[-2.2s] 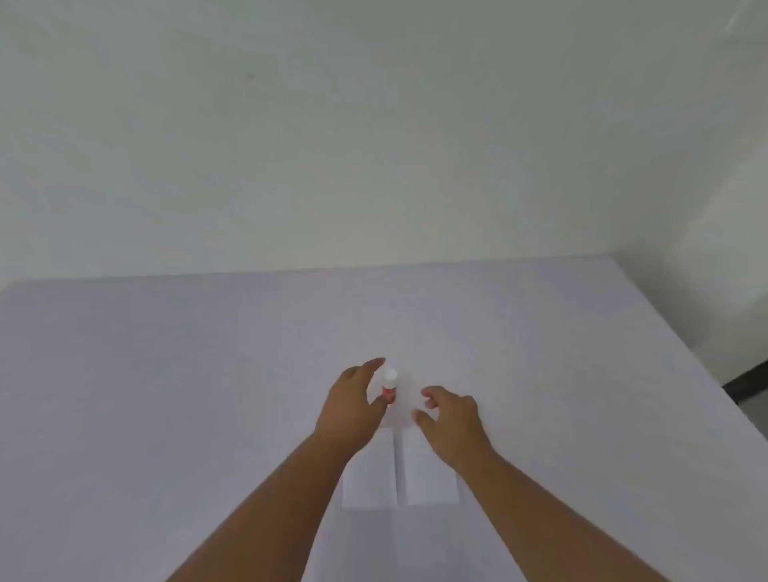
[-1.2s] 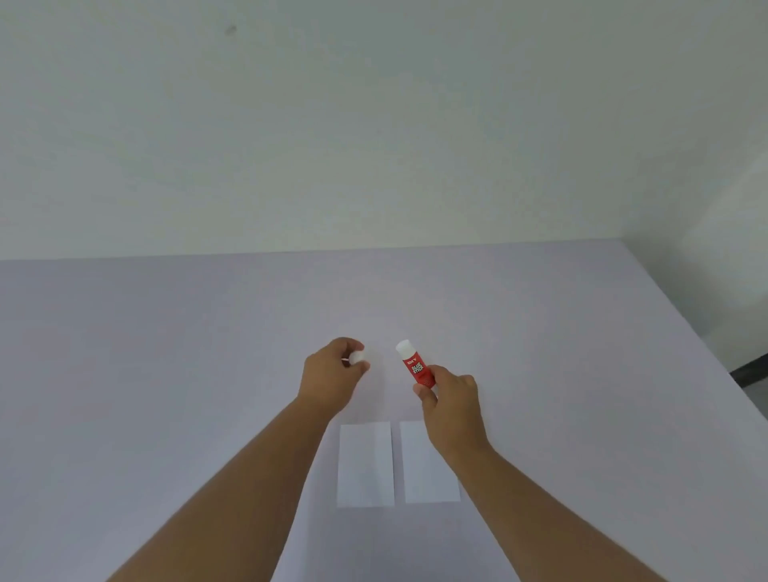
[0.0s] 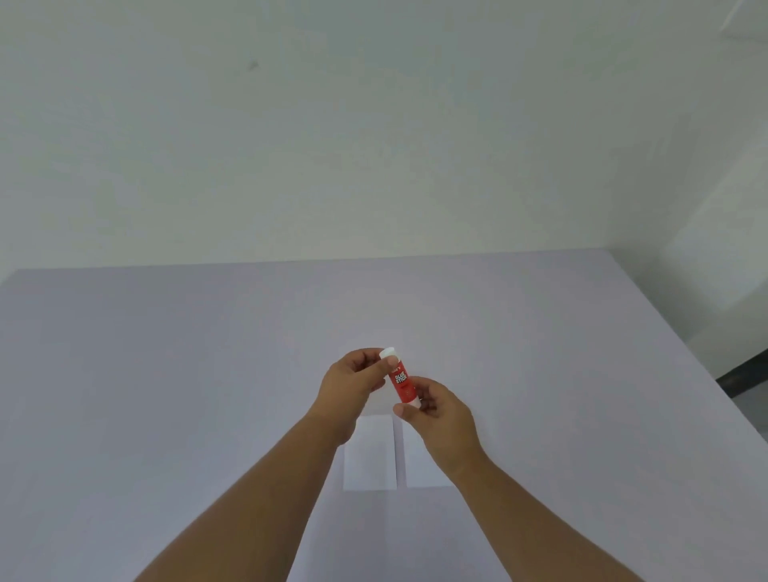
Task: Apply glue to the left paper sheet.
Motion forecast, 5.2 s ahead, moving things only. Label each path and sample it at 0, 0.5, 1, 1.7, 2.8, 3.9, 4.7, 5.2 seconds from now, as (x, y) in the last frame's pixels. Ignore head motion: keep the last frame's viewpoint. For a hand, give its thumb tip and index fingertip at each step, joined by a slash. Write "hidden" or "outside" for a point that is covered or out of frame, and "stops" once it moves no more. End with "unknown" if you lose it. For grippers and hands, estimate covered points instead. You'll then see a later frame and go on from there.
red and white glue stick: (401, 379) (401, 391) (411, 391) (407, 392) (406, 385) (388, 443) (371, 458) (380, 458)
left hand: (394, 357)/(393, 357) (391, 362)/(395, 367) (401, 362)/(404, 366) (396, 360)/(401, 366) (393, 357)/(399, 364) (367, 482)/(358, 419) stops
right hand: (394, 406)/(400, 384) (415, 411)/(410, 397) (424, 408)/(410, 408) (427, 404)/(409, 411) (425, 399)/(405, 403) (396, 441)/(389, 431) (379, 453)/(374, 449) (391, 450)/(384, 446)

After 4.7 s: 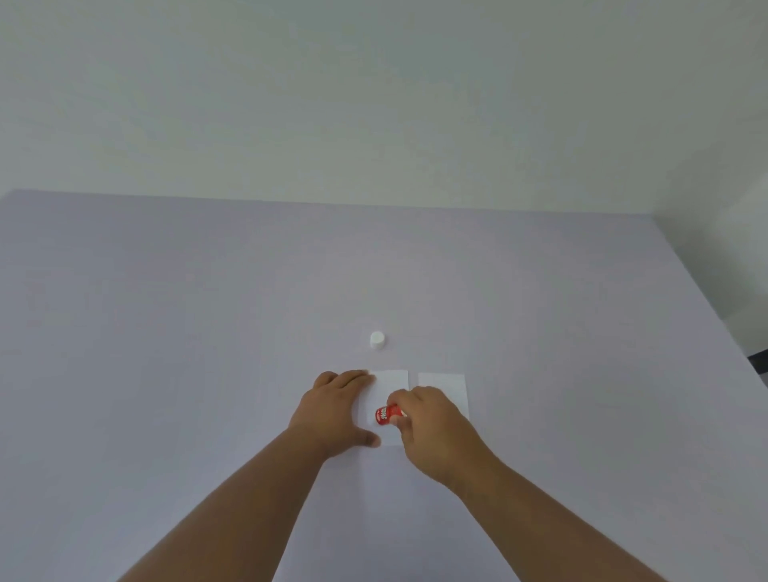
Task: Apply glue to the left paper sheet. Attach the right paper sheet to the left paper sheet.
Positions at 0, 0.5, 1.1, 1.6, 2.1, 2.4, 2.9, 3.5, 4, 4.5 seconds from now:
red and white glue stick: (388, 414) (397, 415) (416, 400) (403, 384) (406, 386) (412, 391) (414, 404) (421, 398) (445, 346) (410, 328)
right hand: (396, 410)/(390, 406) (408, 408)/(401, 403) (427, 391)/(420, 387) (413, 380)/(409, 372) (416, 380)/(411, 375) (424, 385)/(417, 380) (427, 398)/(420, 392) (428, 395)/(426, 387) (444, 355)/(440, 340) (405, 338)/(409, 327)

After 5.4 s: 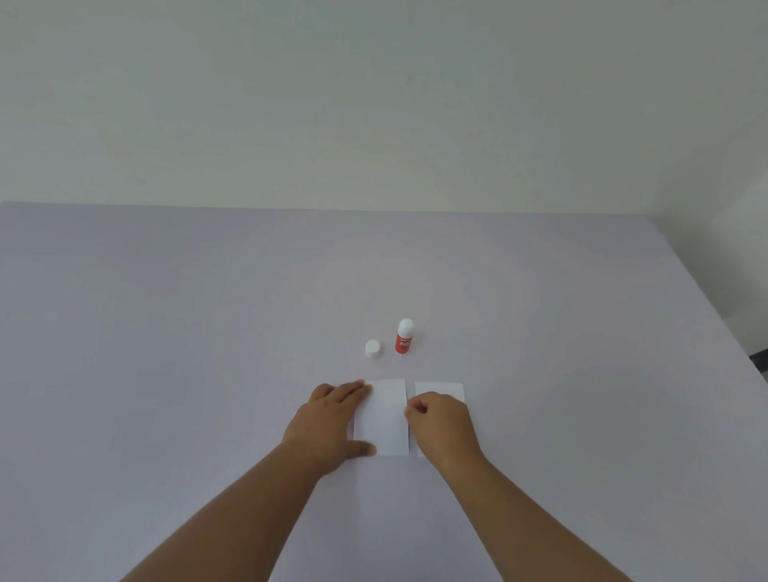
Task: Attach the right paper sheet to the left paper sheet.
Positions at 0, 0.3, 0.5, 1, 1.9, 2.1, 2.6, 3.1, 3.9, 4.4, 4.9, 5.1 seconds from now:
white paper sheet: (382, 418) (382, 418) (378, 415) (403, 404) (447, 417) (452, 415) (445, 424) (443, 421) stops
left hand: (376, 441)/(368, 376) (374, 437)/(365, 377) (372, 439)/(365, 378) (374, 399)/(379, 408) (418, 403)/(423, 399) (418, 414)/(422, 424) (411, 420)/(407, 432) (409, 417)/(410, 434) (414, 411)/(416, 425) (417, 409)/(425, 374) (440, 438)/(424, 380) (440, 438)/(424, 380)
right hand: (416, 405)/(408, 413) (410, 412)/(410, 429) (407, 412)/(408, 420) (432, 404)/(427, 407) (476, 418)/(471, 415) (480, 419)/(475, 420) (469, 418)/(470, 426) (469, 420)/(470, 428) (470, 418)/(473, 428) (465, 412)/(473, 421) (482, 442)/(445, 415) (475, 414)/(439, 386)

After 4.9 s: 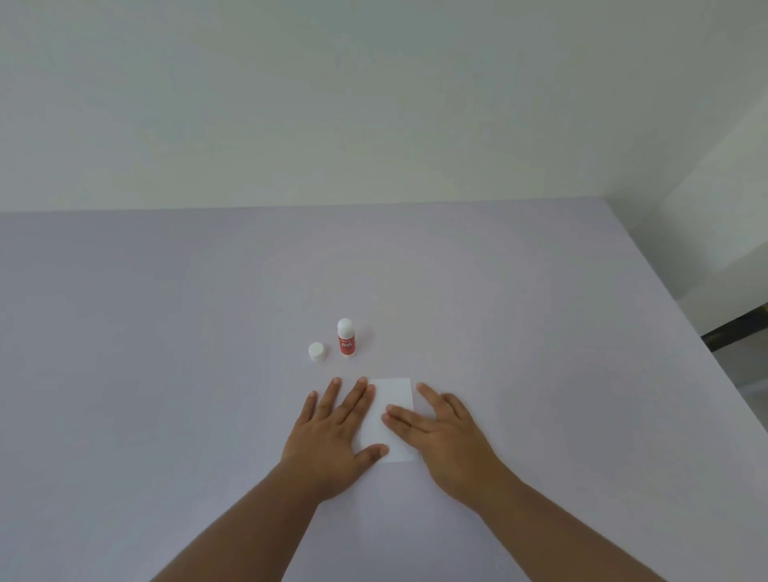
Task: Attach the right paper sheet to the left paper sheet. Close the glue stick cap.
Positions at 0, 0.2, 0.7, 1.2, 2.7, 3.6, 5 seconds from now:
left hand: (383, 441)/(368, 381) (384, 440)/(368, 380) (384, 442)/(368, 381) (384, 441)/(368, 380) (383, 442)/(367, 382) (380, 439)/(367, 379) (345, 365)/(317, 326)
right hand: (429, 441)/(391, 416) (420, 413)/(385, 386) (428, 450)/(394, 429) (438, 462)/(397, 441) (426, 427)/(391, 400) (402, 429)/(394, 393) (368, 391)/(368, 368)

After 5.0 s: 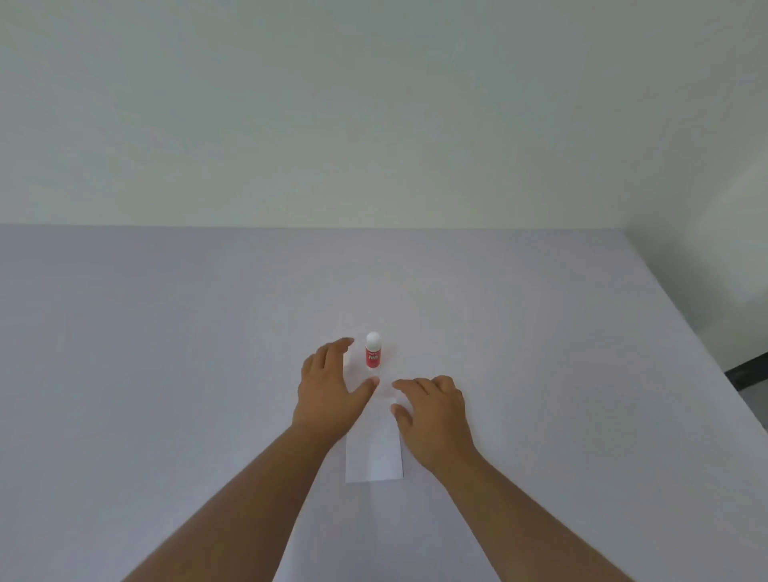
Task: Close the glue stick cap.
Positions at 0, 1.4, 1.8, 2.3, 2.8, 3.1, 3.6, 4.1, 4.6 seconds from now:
red and white glue stick: (373, 352) (373, 370) (372, 374) (367, 379) (374, 376) (369, 375) (374, 376) (369, 379) (398, 370)
left hand: (374, 376)/(348, 338) (369, 347)/(371, 352) (369, 347)/(369, 358) (363, 347)/(363, 364) (371, 349)/(369, 367) (369, 346)/(367, 363) (373, 348)/(371, 364) (373, 350)/(358, 369) (325, 316)/(329, 327)
right hand: (394, 402)/(394, 381) (382, 403)/(397, 395) (383, 401)/(391, 392) (393, 395)/(378, 400) (382, 408)/(386, 401) (382, 404)/(380, 403) (375, 412)/(389, 401) (368, 416)/(385, 408) (394, 398)/(394, 378)

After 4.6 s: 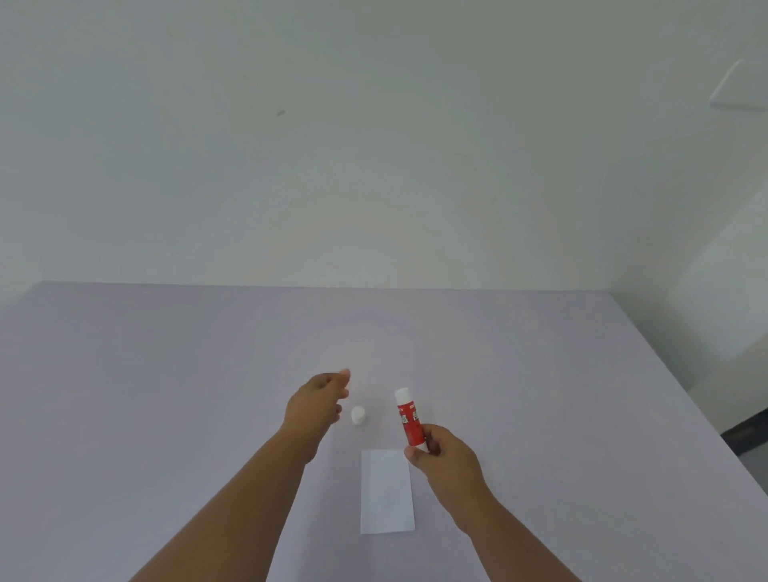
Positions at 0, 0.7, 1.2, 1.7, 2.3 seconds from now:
red and white glue stick: (410, 421) (394, 423) (390, 414) (395, 399) (390, 411)
small white cap: (358, 415) (366, 393) (375, 389) (391, 378) (393, 399)
left hand: (347, 370)/(348, 380) (360, 391)/(368, 389) (374, 382)/(381, 376) (359, 386)/(362, 370) (361, 412)/(356, 391)
right hand: (407, 447)/(407, 428) (397, 441)/(393, 428) (393, 433)/(389, 431) (390, 418)/(392, 403) (382, 418)/(388, 418)

